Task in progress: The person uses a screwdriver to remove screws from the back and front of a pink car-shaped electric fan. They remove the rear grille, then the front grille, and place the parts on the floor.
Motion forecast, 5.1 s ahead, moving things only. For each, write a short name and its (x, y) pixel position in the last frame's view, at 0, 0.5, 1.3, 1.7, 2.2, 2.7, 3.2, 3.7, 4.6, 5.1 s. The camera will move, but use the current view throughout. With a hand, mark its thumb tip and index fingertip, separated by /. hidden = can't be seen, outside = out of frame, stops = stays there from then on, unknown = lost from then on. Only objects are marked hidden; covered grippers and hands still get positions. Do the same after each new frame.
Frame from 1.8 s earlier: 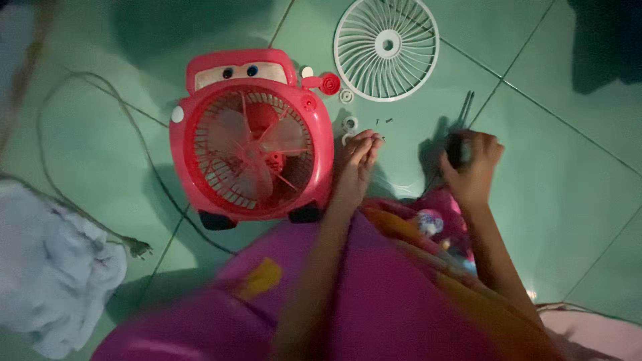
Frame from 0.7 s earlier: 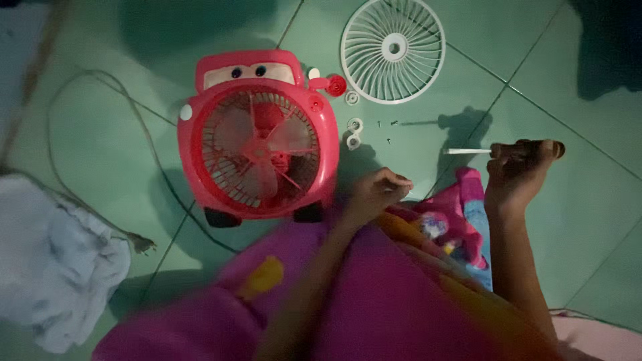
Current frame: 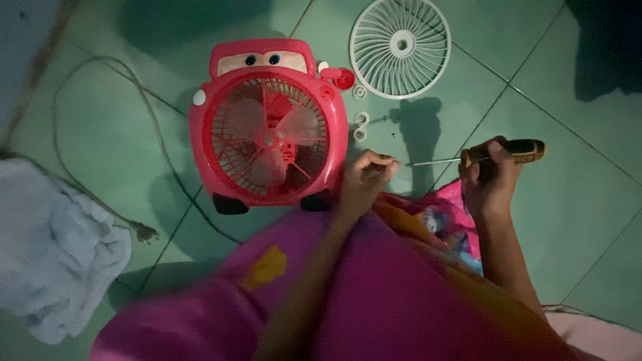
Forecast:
pink car-shaped electric fan: (269, 128) (269, 128) (269, 128) (269, 128) (269, 128) (269, 128) (275, 130) (281, 131) stops
black and yellow screwdriver: (485, 154) (485, 153) (488, 155) (496, 150) (488, 147) (473, 126) (391, 67) (345, 69) (310, 86) (302, 89)
small dark screw: (405, 164) (401, 165) (403, 169) (399, 166) (402, 160) (391, 140) (310, 99) hidden hidden hidden
left hand: (394, 169)/(390, 167) (397, 171)/(396, 169) (399, 172)/(400, 167) (393, 172)/(394, 163) (398, 171)/(401, 150) (238, 122)/(222, 105) (217, 111)/(187, 105) (228, 114)/(196, 102) (228, 118)/(201, 110) (229, 118)/(200, 109)
right hand: (490, 146)/(484, 159) (493, 142)/(490, 158) (493, 143)/(491, 158) (484, 140)/(489, 148) (494, 132)/(495, 151) (481, 111)/(474, 128) (387, 51)/(388, 69) (323, 67)/(338, 71) (284, 97)/(306, 88) (281, 99)/(302, 88)

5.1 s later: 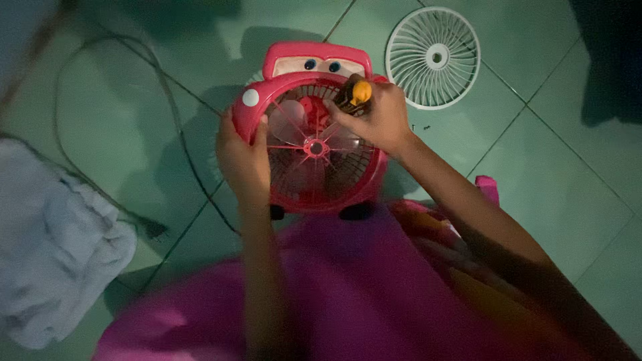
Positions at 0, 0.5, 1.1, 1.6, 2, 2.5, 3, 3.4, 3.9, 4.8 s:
black and yellow screwdriver: (349, 98) (347, 98) (346, 98) (345, 100) (343, 97) (348, 99) (347, 103) (348, 104) (344, 105) (360, 117)
right hand: (327, 106)/(348, 97) (326, 109)/(347, 101) (325, 109)/(343, 97) (326, 112)/(343, 97) (327, 115)/(342, 96) (329, 113)/(346, 95) (330, 115)/(346, 99) (329, 116)/(345, 101) (327, 121)/(336, 87) (357, 137)/(365, 103)

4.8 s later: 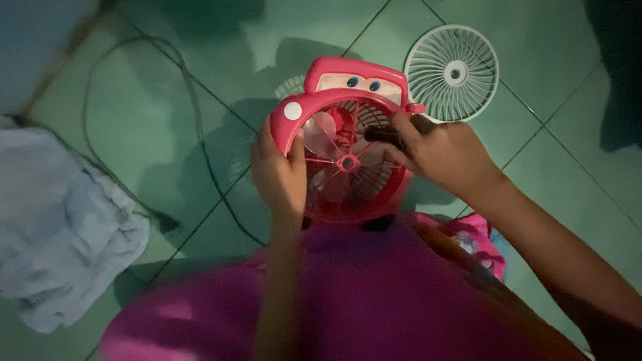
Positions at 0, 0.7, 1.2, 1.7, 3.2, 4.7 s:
black and yellow screwdriver: (391, 133) (392, 122) (388, 121) (389, 125) (394, 120) (400, 127)
left hand: (299, 133)/(268, 117) (312, 135)/(282, 117) (314, 133)/(283, 118) (312, 135)/(282, 118) (316, 135)/(285, 118) (316, 140)/(286, 125)
right hand: (386, 152)/(398, 120) (394, 141)/(407, 101) (395, 128)/(411, 94) (395, 125)/(417, 98) (398, 134)/(411, 103) (414, 142)/(420, 117)

